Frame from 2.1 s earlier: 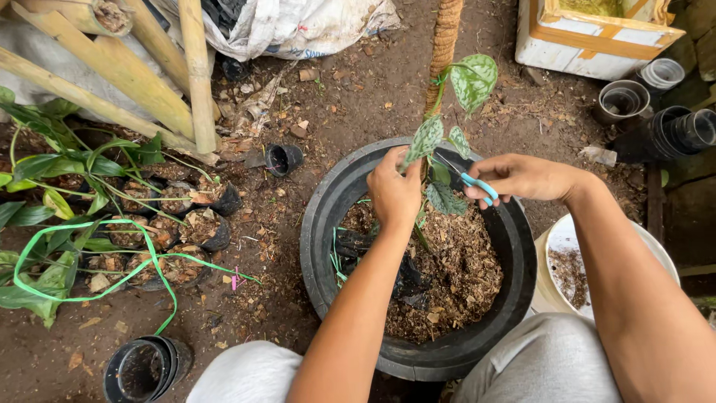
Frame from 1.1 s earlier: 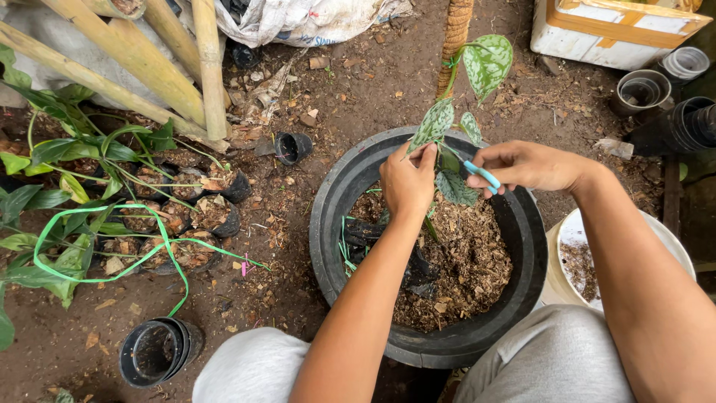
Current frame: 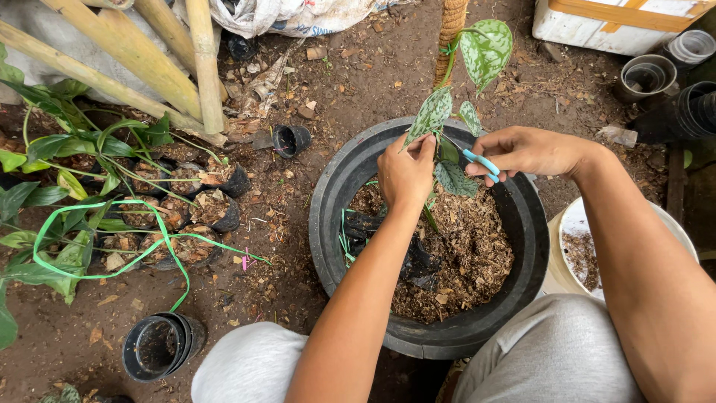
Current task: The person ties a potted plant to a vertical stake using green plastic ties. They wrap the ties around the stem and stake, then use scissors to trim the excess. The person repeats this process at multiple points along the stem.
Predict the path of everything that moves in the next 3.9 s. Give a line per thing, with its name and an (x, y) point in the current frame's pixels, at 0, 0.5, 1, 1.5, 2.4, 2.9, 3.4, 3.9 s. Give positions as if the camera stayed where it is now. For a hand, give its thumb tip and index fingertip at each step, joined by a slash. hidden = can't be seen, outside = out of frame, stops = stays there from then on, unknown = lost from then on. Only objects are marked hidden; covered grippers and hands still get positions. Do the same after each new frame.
right hand: (470, 171)/(478, 181) (474, 168)/(477, 179) (476, 161)/(473, 174) (476, 158)/(469, 171) (484, 150)/(478, 168) (478, 152)/(472, 169) (478, 152)/(471, 170) (472, 152)/(466, 168)

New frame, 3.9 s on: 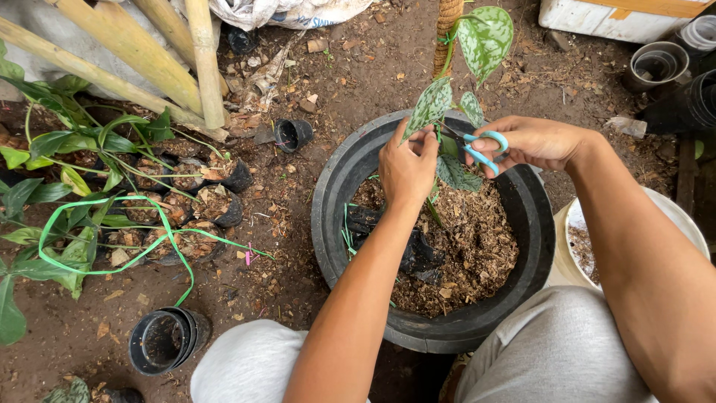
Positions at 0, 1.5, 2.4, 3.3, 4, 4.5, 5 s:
blue-handled scissors: (470, 142) (460, 139) (455, 140) (455, 146) (465, 148) (453, 143) (463, 164)
left hand: (431, 135)/(427, 125) (434, 131)/(426, 125) (434, 134)/(427, 136) (429, 133)/(423, 136) (425, 120)/(409, 110) (404, 80)/(409, 94) (409, 96)/(416, 124)
right hand: (476, 144)/(470, 161) (465, 145)/(458, 157) (457, 151)/(454, 161) (459, 157)/(455, 166) (468, 162)/(473, 171) (455, 163)/(459, 170) (467, 183)/(472, 187)

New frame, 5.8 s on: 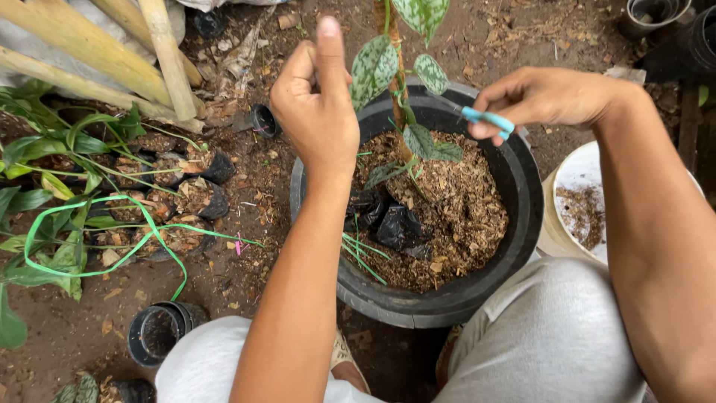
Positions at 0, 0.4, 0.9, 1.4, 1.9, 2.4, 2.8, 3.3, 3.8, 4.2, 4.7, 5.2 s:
blue-handled scissors: (472, 114) (511, 120) (467, 238) (499, 188) (438, 189) (426, 158) (420, 153) (422, 152) (431, 177) (451, 197) (436, 188) (445, 186)
left hand: (327, 37)/(337, 86) (370, 121)/(360, 109) (405, 146)/(385, 130) (416, 131)/(406, 128) (411, 128)/(409, 128) (403, 137)/(407, 136) (405, 142)/(411, 142) (406, 141)/(412, 141) (395, 145)/(402, 146) (379, 151)/(382, 157) (359, 153)/(365, 169) (362, 173)/(356, 179)
right hand: (478, 132)/(475, 137) (497, 129)/(514, 134) (468, 251)/(471, 235) (497, 209)/(513, 200) (433, 207)/(450, 202) (421, 163)/(432, 173) (417, 166)/(428, 166) (419, 166)/(426, 163) (432, 192)/(441, 193) (453, 213)/(464, 198) (439, 203)/(452, 182) (451, 202)/(461, 189)

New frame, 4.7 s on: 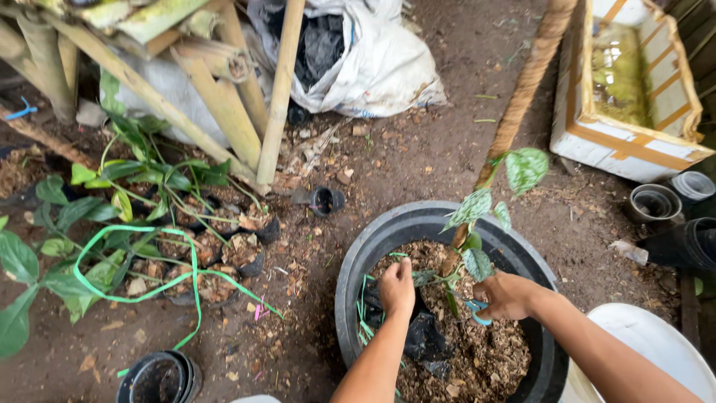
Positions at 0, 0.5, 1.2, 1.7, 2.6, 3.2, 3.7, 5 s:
blue-handled scissors: (473, 307) (479, 306) (507, 313) (516, 310) (494, 294) (484, 290) (487, 288) (499, 366)
left hand: (408, 255)/(407, 270) (405, 274)/(398, 277) (442, 277)/(434, 279) (461, 256)/(457, 258) (455, 263)/(450, 263) (454, 264)/(453, 265) (455, 264)/(453, 263) (426, 326)/(423, 322)
right hand: (476, 322)/(488, 305) (485, 324)/(493, 314) (506, 326)/(520, 322) (521, 326)/(536, 321) (498, 307)/(497, 301) (474, 294)/(483, 291) (483, 288)/(476, 282) (505, 381)/(509, 361)

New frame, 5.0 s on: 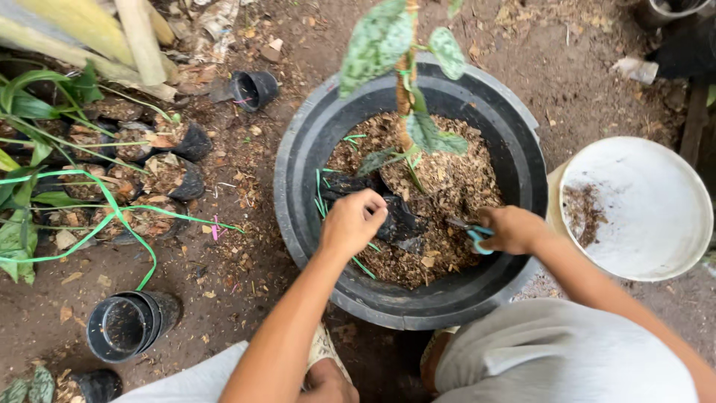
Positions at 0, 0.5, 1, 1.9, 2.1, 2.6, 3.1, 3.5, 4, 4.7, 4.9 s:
blue-handled scissors: (474, 232) (453, 242) (454, 234) stops
short green plastic tie: hidden hidden hidden hidden hidden hidden hidden hidden (341, 231) (362, 211) (433, 169)
left hand: (385, 213)/(382, 209) (396, 145)/(394, 114) (383, 136)/(386, 130) (410, 122)/(399, 111) (402, 122)/(392, 110) (406, 131)/(398, 112) (401, 138)/(401, 125) (400, 137)/(397, 134) (413, 133)/(401, 129) (414, 134)/(408, 130) (415, 133)/(403, 136)
right hand: (479, 246)/(485, 225) (446, 220)/(438, 218) (413, 147)/(405, 137) (407, 143)/(408, 129) (402, 149)/(403, 136) (399, 145)/(398, 136) (402, 145)/(400, 133) (413, 153)/(409, 135) (360, 240)/(359, 239) (385, 229)/(383, 223) (438, 183)/(436, 187)

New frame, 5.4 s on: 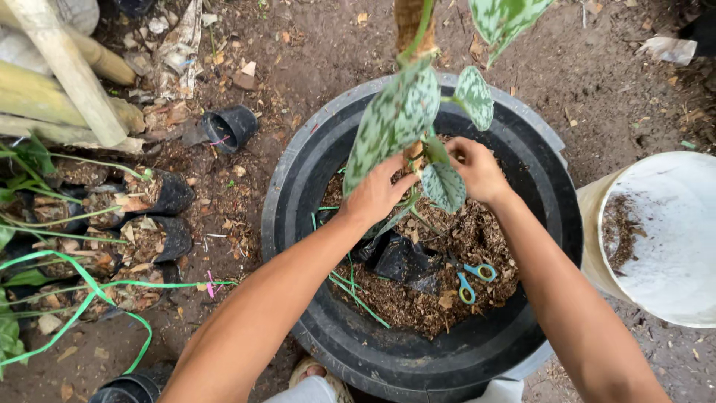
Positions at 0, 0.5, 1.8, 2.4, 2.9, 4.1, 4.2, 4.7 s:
left hand: (419, 175)/(411, 161) (419, 174)/(415, 143) (384, 182)/(387, 173) (384, 192)/(391, 185) (390, 190)/(388, 184) (375, 181)/(380, 181) (375, 182)/(379, 184) (368, 183)/(378, 176)
right hand: (437, 154)/(439, 154) (418, 176)/(411, 158) (401, 188)/(400, 179) (397, 190)/(391, 179) (399, 191)/(393, 181) (402, 189)/(394, 183) (404, 187)/(397, 184) (411, 187)/(400, 183)

